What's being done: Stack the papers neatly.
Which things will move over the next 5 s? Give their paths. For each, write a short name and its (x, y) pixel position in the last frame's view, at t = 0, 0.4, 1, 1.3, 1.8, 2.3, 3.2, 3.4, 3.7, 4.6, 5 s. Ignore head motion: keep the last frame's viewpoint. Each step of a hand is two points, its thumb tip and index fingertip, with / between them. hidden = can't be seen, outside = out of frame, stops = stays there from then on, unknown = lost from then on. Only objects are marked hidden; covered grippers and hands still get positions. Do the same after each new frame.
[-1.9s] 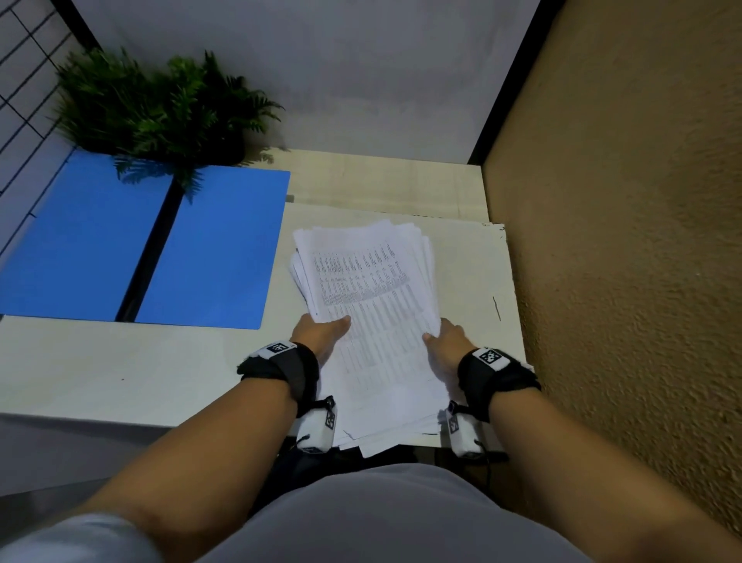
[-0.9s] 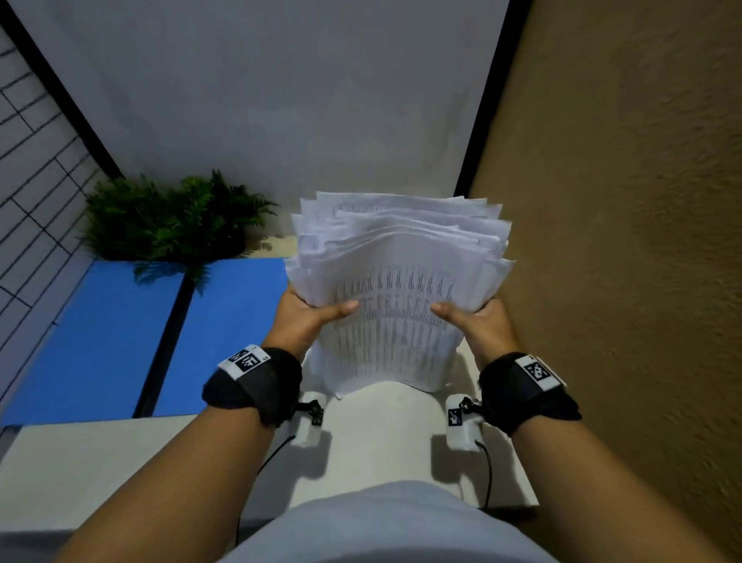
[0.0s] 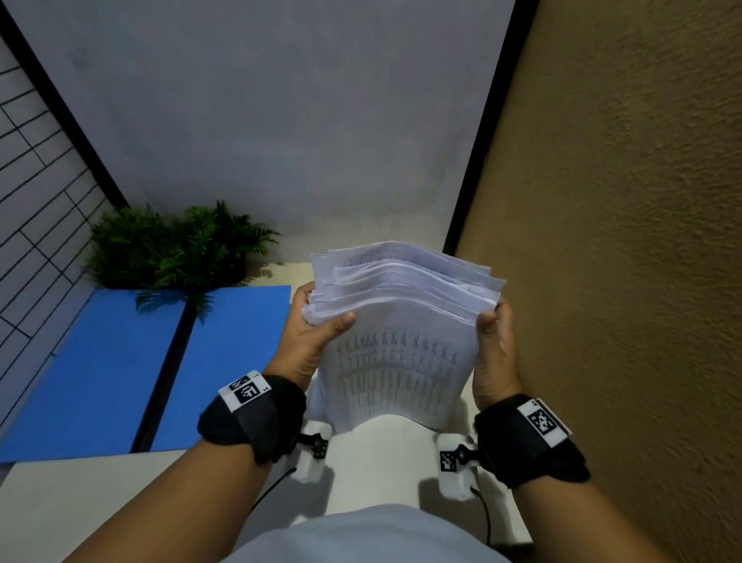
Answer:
left hand: (356, 318)/(333, 283) (340, 286)/(322, 268) (353, 280)/(334, 274) (341, 284)/(330, 274) (319, 276)/(328, 283) (301, 285)/(330, 288) (377, 339)/(328, 285) (380, 342)/(340, 296) (381, 335)/(361, 308) (357, 316)/(329, 281) (326, 283)/(332, 277)
right hand: (478, 314)/(470, 288) (464, 301)/(473, 270) (459, 310)/(453, 308) (458, 304)/(459, 295) (460, 301)/(468, 277) (460, 306)/(457, 295) (444, 313)/(471, 276) (436, 325)/(463, 288) (416, 341)/(436, 315) (420, 321)/(479, 275) (427, 316)/(446, 282)

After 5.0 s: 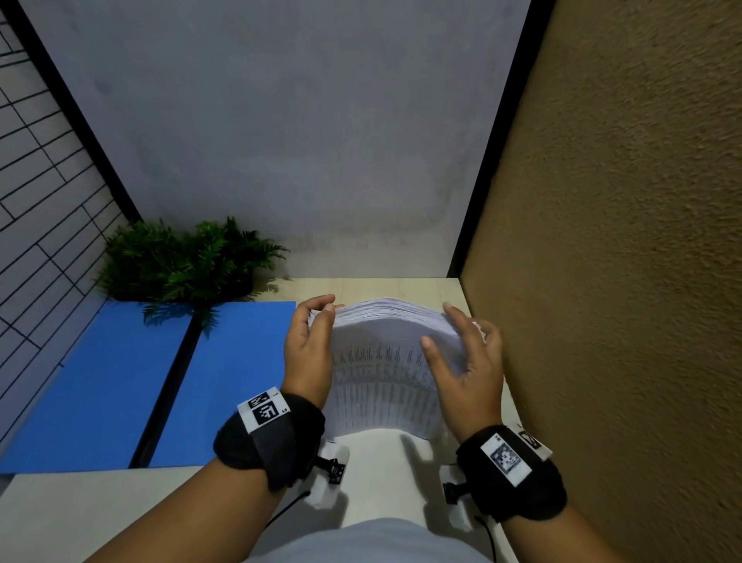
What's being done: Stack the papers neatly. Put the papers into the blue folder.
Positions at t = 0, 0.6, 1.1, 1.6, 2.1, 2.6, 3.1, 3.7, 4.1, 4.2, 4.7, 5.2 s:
stack of printed white papers: (384, 367) (390, 364) (394, 357) (391, 367) (391, 367) (380, 362) (397, 360) (398, 377) (392, 395) (394, 396) (395, 392) (389, 401)
left hand: (328, 305)/(335, 298) (376, 346)/(320, 284) (380, 346)/(325, 279) (366, 338)/(347, 317) (372, 354)/(354, 332) (366, 332)/(358, 324) (315, 345)/(315, 337) (342, 378)/(324, 361) (317, 361)/(314, 359) (306, 359)/(312, 362) (341, 395)/(320, 374) (330, 406)/(320, 381)
right hand: (429, 341)/(448, 307) (440, 320)/(446, 312) (431, 316)/(445, 306) (428, 342)/(448, 322) (409, 376)/(425, 349) (402, 340)/(408, 344) (458, 372)/(475, 351) (468, 395)/(479, 379) (466, 398)/(472, 364) (465, 398)/(471, 366) (459, 406)/(484, 373) (433, 395)/(435, 371)

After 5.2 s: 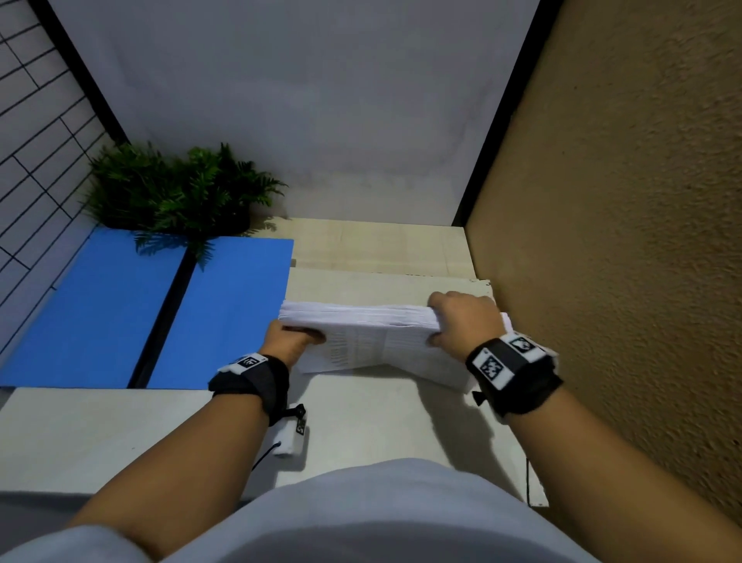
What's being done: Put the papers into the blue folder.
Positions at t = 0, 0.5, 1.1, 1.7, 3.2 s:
stack of printed white papers: (385, 339) (336, 294) (242, 261) (253, 347) (219, 331)
blue folder with black spine: (166, 310) (166, 310) (173, 339) (194, 355) (167, 356)
left hand: (325, 340)/(316, 317) (198, 335)/(191, 323) (165, 415)/(150, 417) (73, 422)/(40, 411) (112, 376)/(100, 377)
right hand: (430, 334)/(434, 311) (373, 288)/(373, 287) (254, 275)/(264, 261) (275, 340)/(295, 336) (210, 378)/(208, 372)

